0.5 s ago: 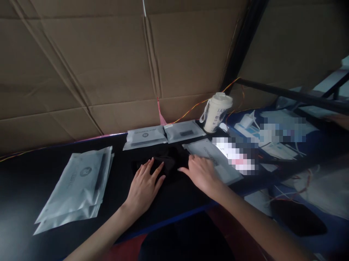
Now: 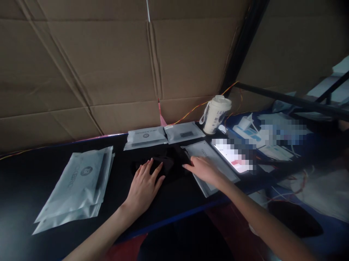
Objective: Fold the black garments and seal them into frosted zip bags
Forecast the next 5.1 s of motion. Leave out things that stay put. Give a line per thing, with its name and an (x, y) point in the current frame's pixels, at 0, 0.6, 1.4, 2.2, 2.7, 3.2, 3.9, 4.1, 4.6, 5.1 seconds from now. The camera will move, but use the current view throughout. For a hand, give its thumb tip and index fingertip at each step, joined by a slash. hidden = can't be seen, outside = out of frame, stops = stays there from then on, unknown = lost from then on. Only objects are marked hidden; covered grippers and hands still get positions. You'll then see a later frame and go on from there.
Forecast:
black garment: (165, 166) (163, 165) (152, 167) (158, 166) (162, 166) (164, 166) (159, 177) (162, 175) (163, 179) (161, 180)
left hand: (163, 176)/(162, 163) (158, 170)/(162, 163) (144, 167)/(138, 151) (152, 173)/(162, 165) (160, 170)/(164, 161) (163, 170)/(171, 166) (150, 189)/(162, 163) (155, 183)/(161, 172) (146, 184)/(159, 165) (145, 192)/(160, 170)
right hand: (185, 164)/(192, 169) (174, 162)/(175, 154) (158, 189)/(148, 190) (153, 198)/(146, 191) (154, 219)/(150, 192) (164, 186)/(165, 182) (162, 191)/(166, 180) (160, 186)/(163, 171) (169, 170)/(160, 171) (190, 169)/(192, 169)

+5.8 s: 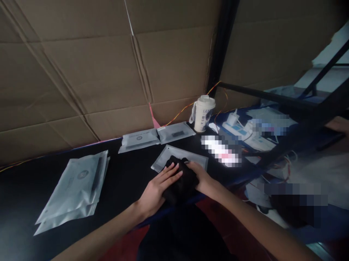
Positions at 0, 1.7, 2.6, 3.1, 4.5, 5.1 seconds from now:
frosted zip bag: (179, 160) (180, 166) (180, 173) (183, 174) (185, 169) (174, 171)
left hand: (170, 187)/(183, 174) (174, 172)/(178, 177) (159, 157)/(159, 159) (159, 150)/(160, 154) (179, 190)/(176, 197) (163, 166)/(163, 165)
right hand: (183, 171)/(179, 176) (169, 172)/(163, 173) (157, 158)/(158, 159) (161, 149)/(161, 153) (170, 166)/(174, 151) (184, 162)/(180, 154)

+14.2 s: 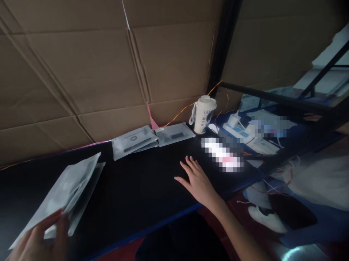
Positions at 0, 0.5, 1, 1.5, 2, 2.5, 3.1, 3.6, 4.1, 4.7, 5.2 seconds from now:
frosted zip bag: hidden (163, 191) (175, 183) (170, 184) (175, 186) (177, 190) (175, 192) (169, 191) (167, 185) (188, 173) (189, 172)
black garment: hidden hidden hidden hidden hidden hidden hidden hidden hidden (141, 183) (165, 198)
right hand: (177, 178)/(180, 163) (192, 192)/(191, 162) (206, 188)/(201, 189) (203, 204)/(198, 212) (202, 206)/(202, 214) (207, 210)/(207, 220) (198, 217)/(198, 225) (186, 185)/(187, 174) (180, 162)/(182, 173) (200, 159)/(202, 163) (181, 171)/(182, 157)

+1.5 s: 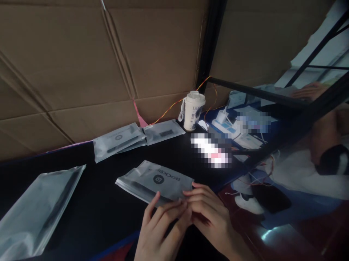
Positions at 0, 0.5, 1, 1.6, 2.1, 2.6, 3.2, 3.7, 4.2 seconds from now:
frosted zip bag: (156, 186) (162, 188) (165, 192) (162, 193) (156, 193) (154, 187) (177, 172) (179, 170) (181, 173)
black garment: hidden hidden hidden hidden hidden hidden (124, 187) (152, 201) (145, 188)
left hand: (183, 223)/(194, 215) (149, 207)/(161, 204) (126, 198)/(130, 191) (124, 190)/(126, 183) (142, 207)/(138, 208) (144, 196)/(138, 195) (119, 190)/(112, 184) (135, 187)/(133, 182) (161, 198)/(150, 184)
right hand: (190, 206)/(185, 215) (189, 208)/(189, 217) (194, 211)/(194, 223) (186, 219)/(185, 228) (174, 186)/(175, 174) (167, 162)/(170, 173) (188, 157)/(190, 161) (169, 171)/(171, 155) (169, 174)/(172, 155)

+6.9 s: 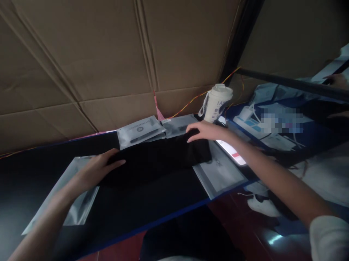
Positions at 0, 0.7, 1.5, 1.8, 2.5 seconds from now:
black garment: (157, 159) (165, 180) (168, 181) stops
left hand: (127, 158)/(124, 156) (112, 206)/(121, 206) (172, 161)/(166, 146) (172, 163)/(166, 149) (165, 197)/(167, 171)
right hand: (188, 141)/(186, 135) (225, 187)/(213, 187) (177, 152)/(182, 138) (176, 151)/(183, 138) (188, 193)/(185, 163)

